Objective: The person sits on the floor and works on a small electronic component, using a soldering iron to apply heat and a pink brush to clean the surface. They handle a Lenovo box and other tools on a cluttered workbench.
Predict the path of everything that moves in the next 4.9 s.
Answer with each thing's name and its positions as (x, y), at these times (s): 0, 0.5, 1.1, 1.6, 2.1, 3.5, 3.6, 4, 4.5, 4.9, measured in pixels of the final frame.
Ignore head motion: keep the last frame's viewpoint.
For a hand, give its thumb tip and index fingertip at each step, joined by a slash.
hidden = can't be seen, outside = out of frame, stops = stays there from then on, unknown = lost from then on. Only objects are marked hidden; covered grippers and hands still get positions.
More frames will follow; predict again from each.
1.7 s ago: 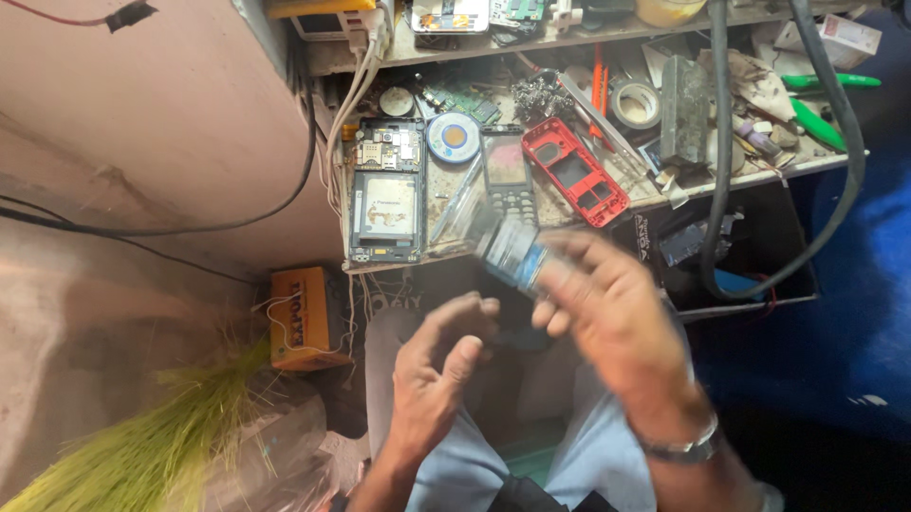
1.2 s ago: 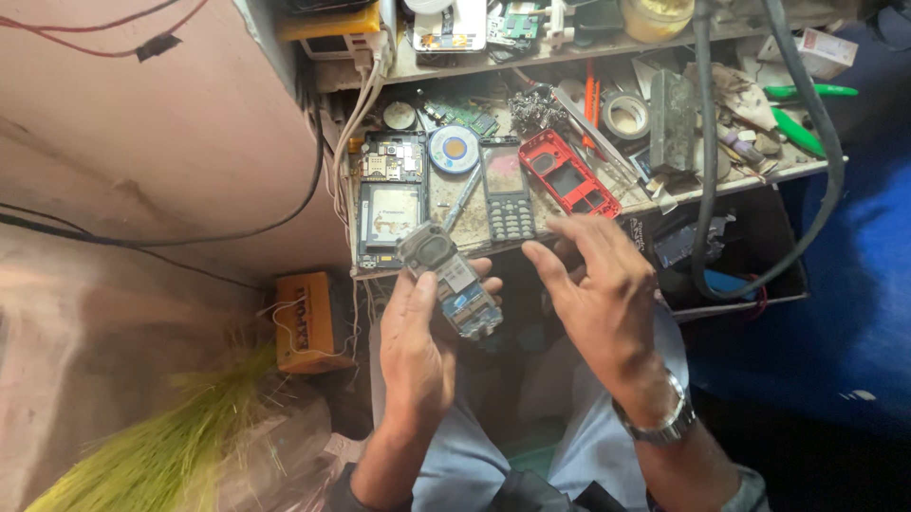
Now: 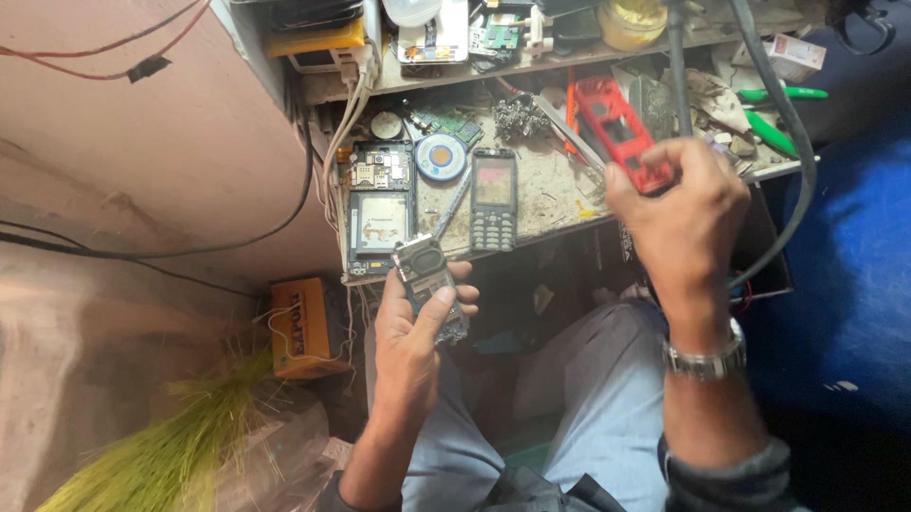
blue phone circuit board: (431, 290) (432, 297) (438, 294) (470, 295) (511, 250) (508, 222) stops
red phone housing: (622, 132) (594, 106) (572, 115) stops
black phone front cover with keypad: (492, 201) (492, 201) (499, 199) (603, 130) (600, 117) stops
metal tweezers: (567, 131) (567, 131) (567, 131) (567, 131) (567, 131) (574, 155) (570, 164) (562, 210) (517, 382) (445, 401)
left hand: (446, 291)/(440, 259) (448, 299)/(442, 268) (413, 283)/(441, 250) (466, 285)/(460, 252) (501, 250)/(461, 199) (464, 312)/(454, 282) (463, 315)/(452, 286) (471, 303)/(463, 265) (504, 388)/(515, 355) (441, 410)/(443, 385)
right hand: (611, 173)/(648, 167) (577, 142)/(622, 123) (488, 238)/(518, 197) (609, 154)/(631, 114) (547, 275)/(533, 257) (600, 200)/(609, 193) (603, 203)/(612, 197) (622, 255)/(633, 242) (643, 306)/(652, 281) (644, 173)/(666, 154)

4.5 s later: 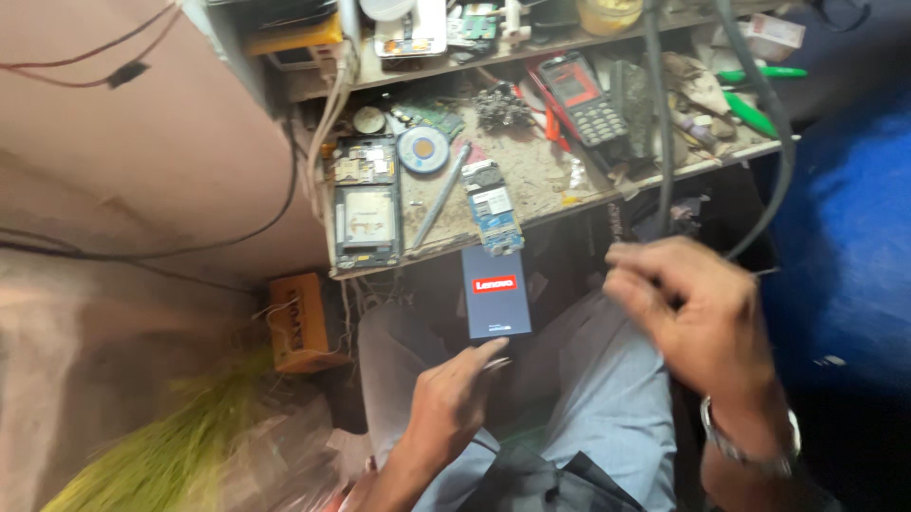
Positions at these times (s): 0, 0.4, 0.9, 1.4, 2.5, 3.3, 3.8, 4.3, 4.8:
metal tweezers: (494, 364) (429, 391) (441, 396) (461, 392) (468, 389) (463, 399) (463, 394) (425, 375) (427, 379)
grey rectangular block: (632, 107) (632, 107) (624, 114) (559, 154) (466, 202) (491, 206) stops
left hand: (491, 374)/(500, 341) (432, 400)/(433, 376) (443, 408)/(446, 379) (461, 404)/(467, 376) (465, 403)/(471, 373) (462, 411)/(467, 383) (460, 410)/(465, 384) (436, 386)/(443, 376) (440, 383)/(445, 373)
right hand: (619, 284)/(626, 259) (617, 153)/(637, 134) (613, 146)/(645, 118) (620, 169)/(620, 132) (478, 233)/(464, 215) (551, 116)/(562, 95) (635, 70)/(644, 46) unknown

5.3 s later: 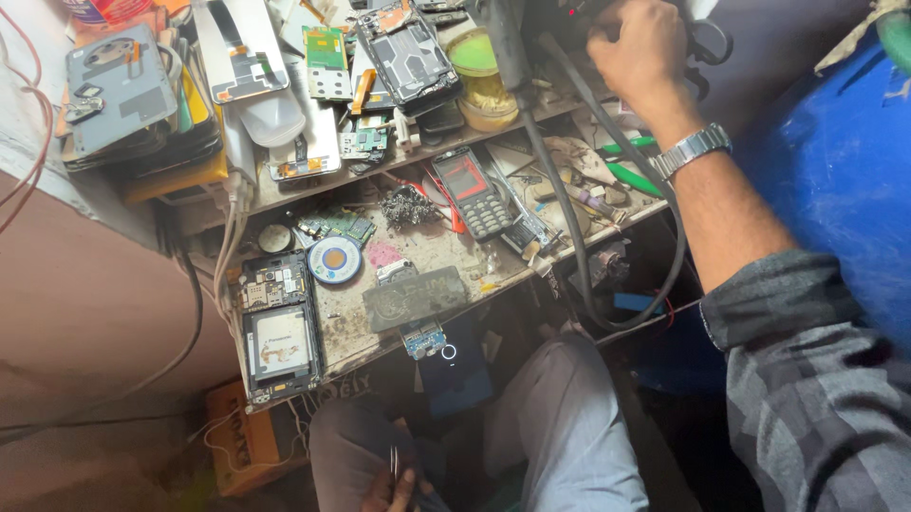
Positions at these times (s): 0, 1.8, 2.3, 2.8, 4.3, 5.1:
metal tweezers: (394, 464) (392, 473) (383, 473) (386, 448) (396, 427) (415, 420)
hot air soldering gun: (510, 48) hidden hidden (587, 285) (427, 350) (425, 357)
left hand: (411, 466)/(412, 450) (406, 478)/(413, 478) (399, 476)/(406, 463) (393, 458)/(406, 446) (391, 401)/(409, 402) (404, 391)/(421, 396)

